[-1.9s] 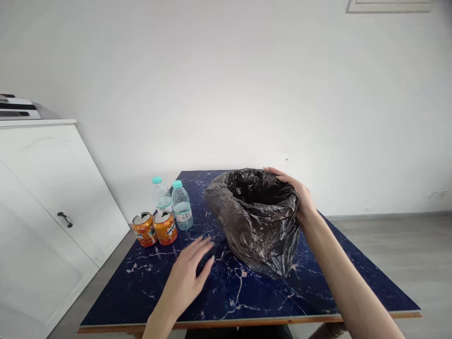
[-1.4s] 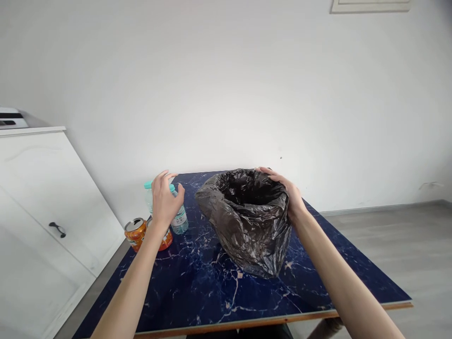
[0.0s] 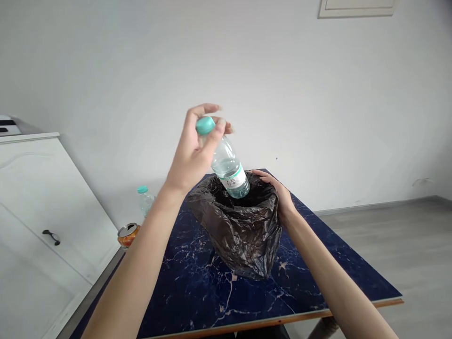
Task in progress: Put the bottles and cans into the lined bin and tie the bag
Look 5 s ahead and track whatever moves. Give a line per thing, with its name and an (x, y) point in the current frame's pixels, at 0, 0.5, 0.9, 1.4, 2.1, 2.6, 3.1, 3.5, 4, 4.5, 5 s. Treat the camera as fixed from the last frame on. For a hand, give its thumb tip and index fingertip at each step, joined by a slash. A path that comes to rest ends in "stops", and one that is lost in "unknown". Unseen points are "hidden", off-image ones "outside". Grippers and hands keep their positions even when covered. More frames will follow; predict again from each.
clear plastic bottle with teal cap: (226, 163) (231, 184) (228, 193) (237, 196) (245, 197) stops
clear plastic bottle with teal cap: (147, 204) (147, 204) (147, 204) (147, 204) (147, 204) (151, 207) (153, 209) (156, 185) (227, 155) (248, 176) (236, 172)
left hand: (228, 123)/(224, 112) (243, 157)/(242, 148) (242, 167)/(241, 160) (241, 177)/(240, 166) (229, 168)/(233, 165) (169, 174)/(166, 168) (150, 193)/(143, 188) (155, 173)/(148, 162) (215, 110)/(203, 91) (253, 142)/(253, 129) (247, 146)/(247, 130)

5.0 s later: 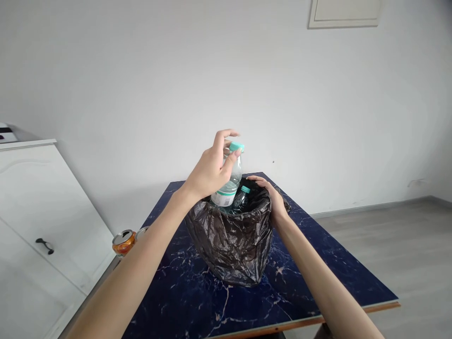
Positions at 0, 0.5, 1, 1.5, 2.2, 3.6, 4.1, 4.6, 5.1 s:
clear plastic bottle with teal cap: (229, 180) (226, 188) (232, 197) (221, 200) stops
orange soda can: (124, 244) (124, 244) (124, 244) (124, 244) (124, 244) hidden (224, 180) (225, 196) (244, 212)
left hand: (239, 153)/(239, 139) (234, 163)/(234, 153) (239, 177)/(236, 170) (220, 175)/(226, 176) (138, 197)/(135, 195) unknown

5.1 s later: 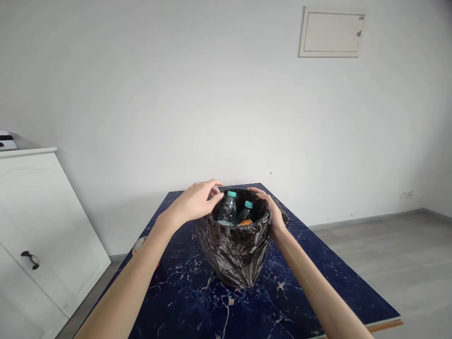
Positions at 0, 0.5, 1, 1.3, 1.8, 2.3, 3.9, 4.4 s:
orange soda can: (138, 247) (138, 247) (147, 247) hidden (250, 189) (251, 205) (230, 219) (230, 219)
left hand: (223, 195)/(225, 188) (165, 216)/(158, 209) (155, 240)/(145, 223) (169, 198)/(146, 177) (243, 205)/(247, 182) (232, 217)/(257, 180) (215, 197)/(202, 193) (222, 204)/(209, 192)

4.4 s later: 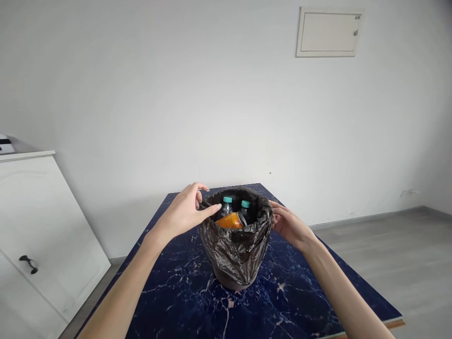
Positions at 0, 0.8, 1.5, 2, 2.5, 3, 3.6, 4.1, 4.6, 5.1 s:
black plastic bin bag: (235, 238) (245, 220) (246, 202) (245, 209) (248, 207) (247, 189) (249, 207) (248, 221) (256, 220) (234, 205)
left hand: (220, 206)/(207, 194) (197, 190)/(199, 180) (187, 200)/(184, 199) (207, 185)/(201, 183) (222, 197)/(218, 197) (205, 171)/(200, 174) (179, 186)/(179, 183) (183, 231)/(184, 231) (200, 228)/(208, 203) (299, 205)/(297, 196)
right hand: (267, 210)/(264, 203) (293, 175)/(293, 166) (320, 193)/(319, 187) (280, 191)/(280, 191) (264, 195)/(273, 195) (268, 158)/(282, 159) (307, 180)/(326, 177) (322, 238)/(341, 238) (329, 224)/(351, 235) (313, 176)/(318, 180)

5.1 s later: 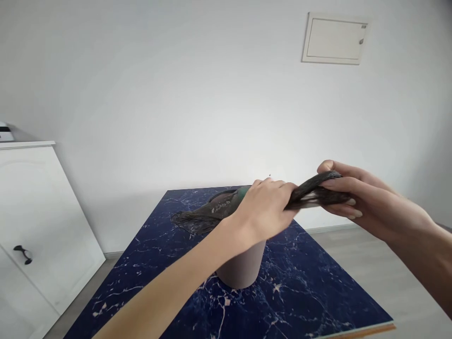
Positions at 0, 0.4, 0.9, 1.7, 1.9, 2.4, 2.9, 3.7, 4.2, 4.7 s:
black plastic bin bag: (237, 204) (281, 192) (265, 201) (237, 208) (240, 203) (250, 197) (251, 200) (240, 206) (246, 209) (250, 209)
left hand: (301, 207)/(299, 198) (289, 178)/(295, 183) (262, 216)/(247, 175) (226, 203)/(223, 209) (239, 191)/(235, 196) (259, 206)/(242, 175) (250, 193)/(253, 181) (203, 164)/(208, 182) (244, 183)/(243, 203) (245, 198)/(242, 213)
right hand: (318, 179)/(322, 184) (278, 216)/(271, 182) (273, 173)/(265, 188) (219, 232)/(221, 210) (216, 209)/(220, 206) (229, 172)/(229, 183) (232, 195)/(221, 182) (264, 147)/(271, 165) (243, 166)/(242, 178) unknown

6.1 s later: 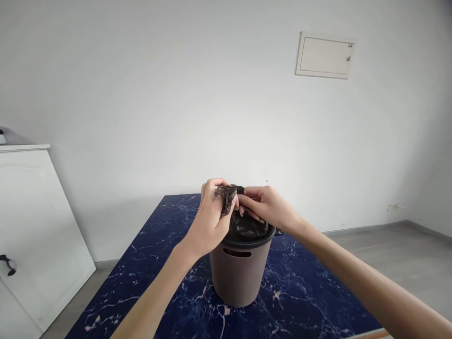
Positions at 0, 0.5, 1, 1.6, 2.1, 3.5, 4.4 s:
black plastic bin bag: (244, 219) (242, 225) (239, 230) (252, 212) (261, 220) (247, 226) (243, 229)
left hand: (233, 199)/(235, 208) (247, 197)/(249, 204) (263, 202)/(259, 206) (264, 217)/(243, 208) (257, 215)/(247, 223) (253, 196)/(259, 196) (247, 200)/(243, 210)
right hand: (236, 197)/(246, 212) (236, 216)/(251, 218) (225, 207)/(216, 216) (232, 176)/(236, 207) (248, 181)/(247, 214) (266, 204)/(260, 208) (258, 218)/(272, 232)

